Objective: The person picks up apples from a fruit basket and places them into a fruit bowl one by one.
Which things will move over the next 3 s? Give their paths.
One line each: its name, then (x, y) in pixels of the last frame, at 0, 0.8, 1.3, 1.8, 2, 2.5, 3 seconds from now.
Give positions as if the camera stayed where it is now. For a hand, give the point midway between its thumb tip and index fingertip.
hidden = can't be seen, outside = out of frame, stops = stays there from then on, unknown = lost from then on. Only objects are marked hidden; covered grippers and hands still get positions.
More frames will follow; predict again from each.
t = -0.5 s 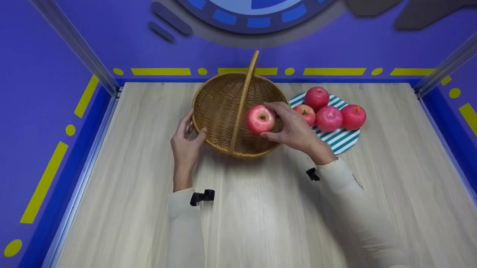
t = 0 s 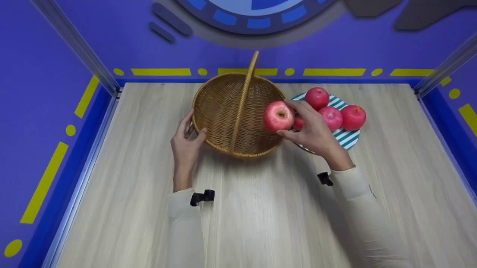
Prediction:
red apple: (279, 117) (307, 121) (319, 132) (324, 139) (326, 140) (329, 142) (331, 141)
right hand: (282, 121) (312, 126) (324, 135) (328, 142) (329, 142) (331, 144) (333, 143)

